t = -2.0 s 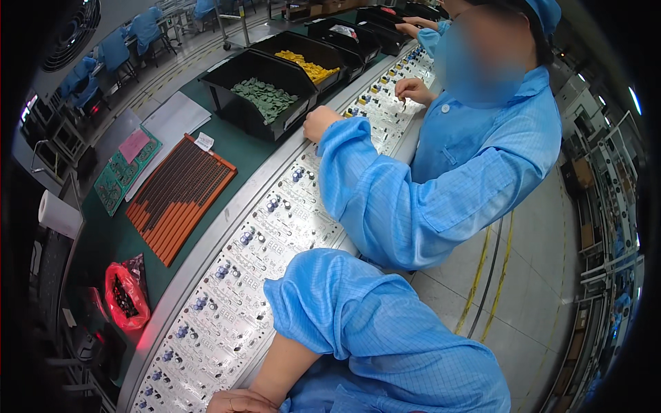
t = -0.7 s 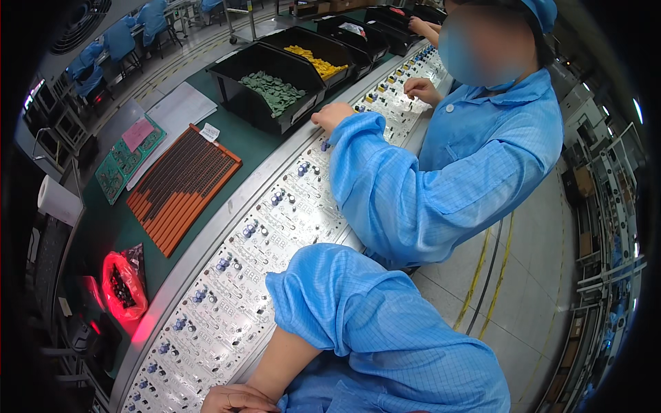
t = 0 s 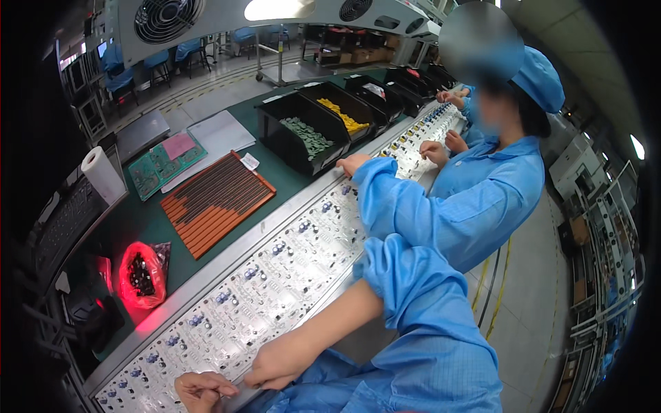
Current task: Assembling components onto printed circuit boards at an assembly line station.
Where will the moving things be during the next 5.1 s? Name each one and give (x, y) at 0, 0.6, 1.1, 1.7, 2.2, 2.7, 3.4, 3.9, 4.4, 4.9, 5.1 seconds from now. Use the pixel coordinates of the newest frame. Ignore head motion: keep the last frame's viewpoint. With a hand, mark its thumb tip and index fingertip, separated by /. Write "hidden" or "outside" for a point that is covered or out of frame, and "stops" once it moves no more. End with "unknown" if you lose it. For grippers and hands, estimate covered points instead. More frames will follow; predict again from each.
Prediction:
left hand: (211, 395)/(209, 379) (254, 402)/(250, 397) (258, 397)/(260, 396) outside outside outside outside/(188, 411) outside/(187, 411) outside outside/(174, 412) outside
right hand: (256, 369)/(248, 365) outside/(210, 410) outside outside (234, 393)/(228, 389) (216, 403)/(209, 397) outside/(214, 409) (217, 411)/(207, 405) outside outside (171, 410)/(162, 404)

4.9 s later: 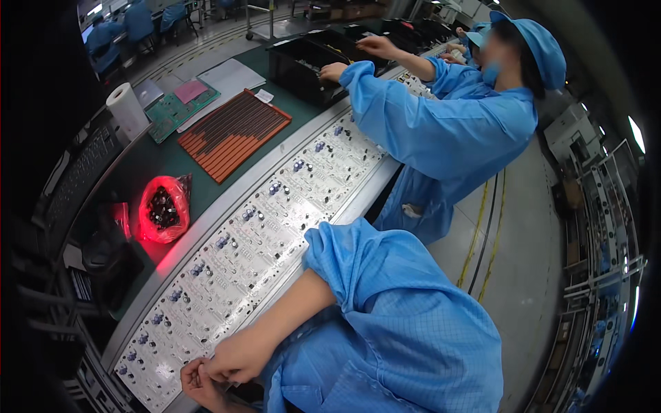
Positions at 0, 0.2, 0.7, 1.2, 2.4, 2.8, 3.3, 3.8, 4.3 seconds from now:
left hand: (201, 363)/(197, 360) (201, 370)/(195, 366) (202, 369)/(196, 363) (183, 363)/(180, 363) (176, 383)/(174, 385) (185, 378)/(177, 378) (191, 356)/(181, 356) (195, 354)/(187, 352) (196, 355)/(187, 353)
right hand: (238, 381)/(231, 378) (197, 349)/(187, 344) (172, 318)/(162, 310) (336, 131)/(338, 125) (257, 272)/(245, 271) (249, 243)/(231, 239) (189, 271)/(181, 265) (195, 307)/(185, 304) (197, 317)/(182, 317)

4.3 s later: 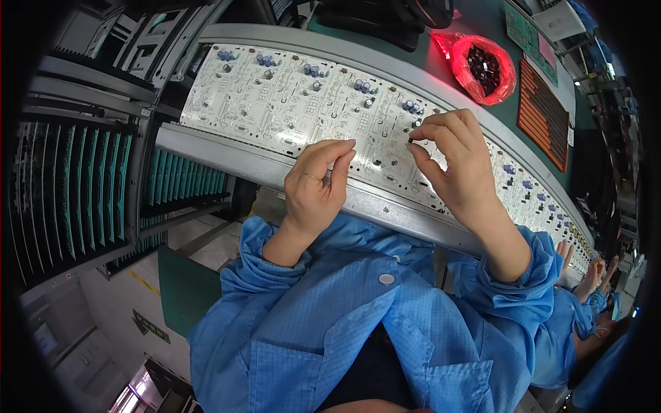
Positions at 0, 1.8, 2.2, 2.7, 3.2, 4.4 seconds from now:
left hand: (350, 154)/(351, 143) (290, 131)/(282, 123) (288, 132)/(282, 120) (313, 137)/(298, 131) (309, 147)/(308, 133) (311, 146)/(308, 135)
right hand: (422, 151)/(423, 135) (338, 236)/(335, 224) (339, 232)/(336, 221) (339, 233)/(340, 225) (398, 163)/(400, 147) (343, 89)/(343, 79)

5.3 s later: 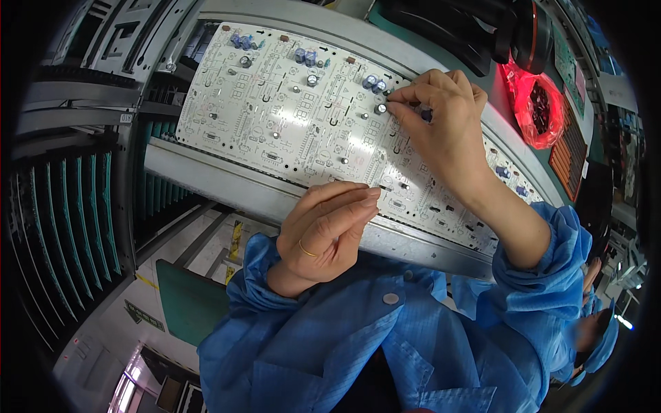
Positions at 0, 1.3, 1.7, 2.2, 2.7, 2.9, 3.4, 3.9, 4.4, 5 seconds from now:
small black electronic component: (379, 188) (347, 180) (329, 158) (323, 140) (321, 145) (323, 147) (320, 151) (317, 154) (314, 157) hidden
left hand: (370, 204)/(374, 197) (348, 184)/(344, 166) (316, 153)/(324, 142) (311, 138)/(317, 129) (311, 141)/(316, 130) (314, 145)/(318, 137) (314, 141)/(321, 134) (298, 144)/(324, 138) (290, 158)/(312, 144) (205, 313)/(192, 326)
right hand: (399, 108)/(401, 98) (401, 99)/(403, 97) (434, 124)/(432, 109) (375, 282)/(369, 275) (374, 277)/(366, 273) (375, 276)/(365, 271) (375, 275)/(363, 270) (375, 274)/(363, 268) (376, 273)/(364, 270) (377, 260)/(368, 260)

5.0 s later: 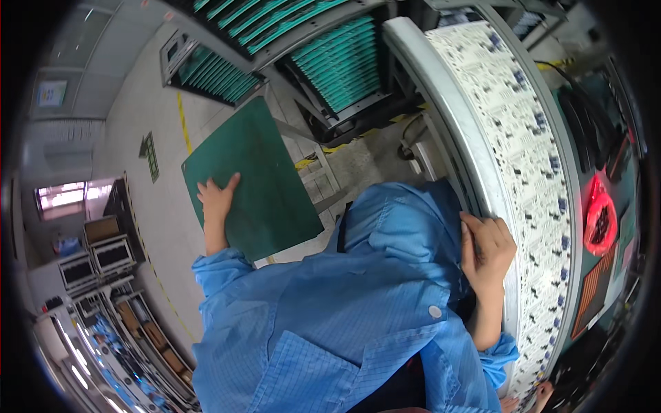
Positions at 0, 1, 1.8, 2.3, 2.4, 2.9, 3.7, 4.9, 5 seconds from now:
left hand: (238, 177)/(210, 178) (256, 208)/(224, 204) (470, 281)/(491, 249) outside outside (124, 390)/outside unknown
right hand: (470, 225)/(467, 217) (581, 215)/(528, 71) (537, 308)/(516, 272) (508, 346)/(509, 304) (508, 339)/(506, 302) (555, 316)/(551, 298) (589, 219)/(581, 193) (299, 177)/(296, 168) (294, 176)/(292, 166)

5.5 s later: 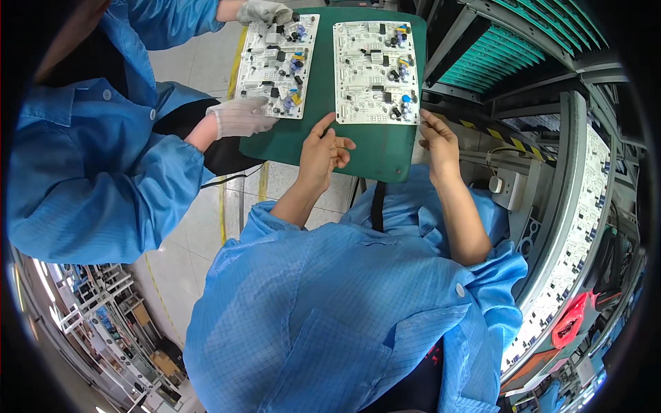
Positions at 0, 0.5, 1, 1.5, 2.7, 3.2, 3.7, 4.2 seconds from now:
white populated circuit board panel: (376, 72) (360, 61) (351, 52) (369, 69) (355, 53) (339, 37) (393, 52) (490, 138)
left hand: (330, 128)/(332, 117) (343, 133)/(354, 127) (359, 134)/(374, 130) (345, 125)/(358, 121) (341, 74)/(356, 76) (351, 44)/(374, 57) (397, 42)/(411, 60) unknown
right hand: (422, 125)/(419, 111) (427, 115)/(427, 103) (415, 108)/(415, 102) (431, 116)/(429, 113) (471, 165)/(472, 154) (461, 183)/(467, 170) (474, 233)/(484, 217) (487, 262)/(492, 253)

